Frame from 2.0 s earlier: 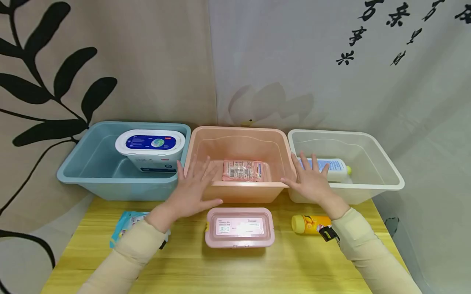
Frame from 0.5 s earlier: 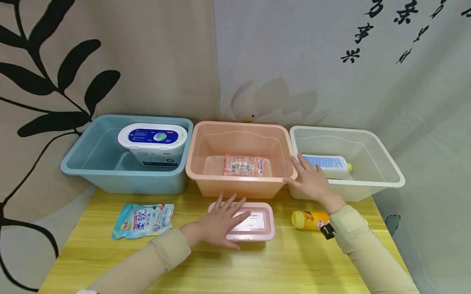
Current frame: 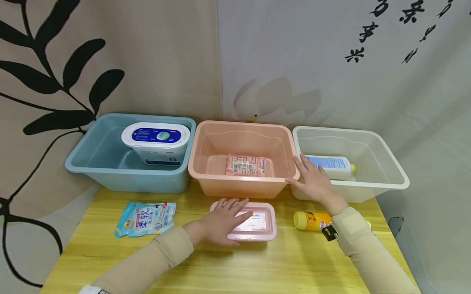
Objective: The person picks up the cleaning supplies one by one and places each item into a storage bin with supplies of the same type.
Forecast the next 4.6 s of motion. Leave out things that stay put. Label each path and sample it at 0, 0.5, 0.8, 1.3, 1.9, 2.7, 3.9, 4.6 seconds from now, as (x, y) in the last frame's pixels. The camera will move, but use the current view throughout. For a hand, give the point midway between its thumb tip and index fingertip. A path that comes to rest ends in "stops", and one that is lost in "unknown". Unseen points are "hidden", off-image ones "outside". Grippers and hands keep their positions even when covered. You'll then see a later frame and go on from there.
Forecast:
pink lidded plastic box: (243, 222) (243, 222) (243, 222) (241, 225) (232, 220) (215, 210) (173, 168) (153, 154)
left hand: (242, 228) (243, 227) (243, 228) (241, 229) (231, 225) (215, 216) (175, 176) (156, 160)

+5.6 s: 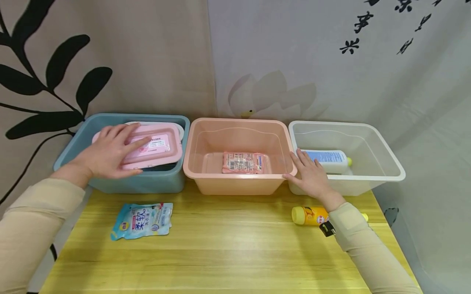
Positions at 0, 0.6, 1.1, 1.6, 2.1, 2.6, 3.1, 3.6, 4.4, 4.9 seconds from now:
pink lidded plastic box: (138, 147) (138, 144) (136, 145) (137, 147) (142, 150) (142, 152) (144, 153) (144, 155) stops

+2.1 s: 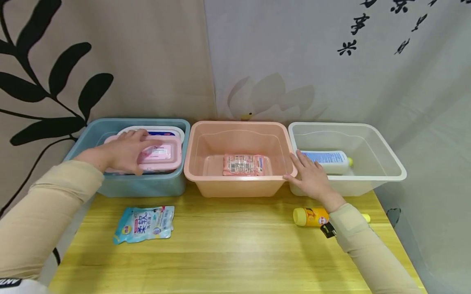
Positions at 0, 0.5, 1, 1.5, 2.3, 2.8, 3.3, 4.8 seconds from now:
left hand: (150, 158) (150, 158) (151, 159) (149, 160) (146, 160) (143, 156) (138, 161) (136, 215)

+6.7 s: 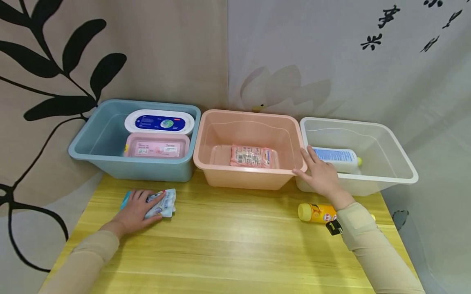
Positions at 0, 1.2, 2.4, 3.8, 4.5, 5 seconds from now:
light blue softener pouch: (149, 204) (156, 199) (164, 175) (207, 136) (222, 140) (227, 143)
left hand: (161, 204) (170, 201) (180, 178) (222, 140) (236, 142) (241, 144)

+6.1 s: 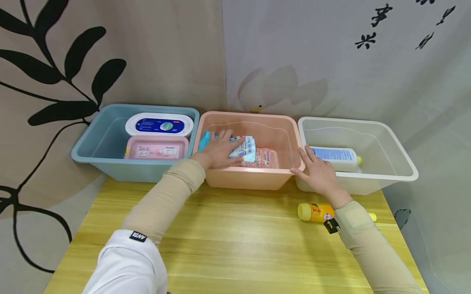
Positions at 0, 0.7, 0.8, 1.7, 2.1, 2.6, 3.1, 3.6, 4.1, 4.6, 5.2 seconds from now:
light blue softener pouch: (227, 148) (234, 163) stops
left hand: (240, 149) (238, 143) (237, 143) (204, 155) (198, 161) stops
right hand: (291, 158) (291, 158) (291, 157) (291, 158) (291, 157) (306, 158) (348, 181) (357, 203) (347, 211) (338, 213) (337, 215)

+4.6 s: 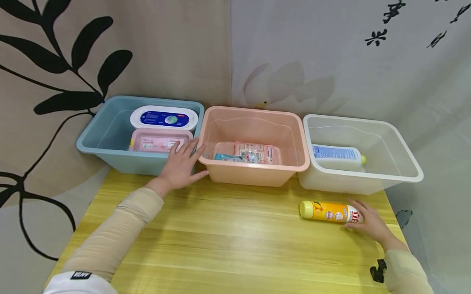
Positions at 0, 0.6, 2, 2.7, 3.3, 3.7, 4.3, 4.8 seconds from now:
yellow dish soap bottle: (337, 212) (336, 213) (355, 210) (373, 205) (387, 180) (383, 160) (369, 146) (356, 148)
right hand: (341, 213) (339, 214) (359, 212) (379, 208) (393, 182) (393, 163) (373, 147) (360, 147)

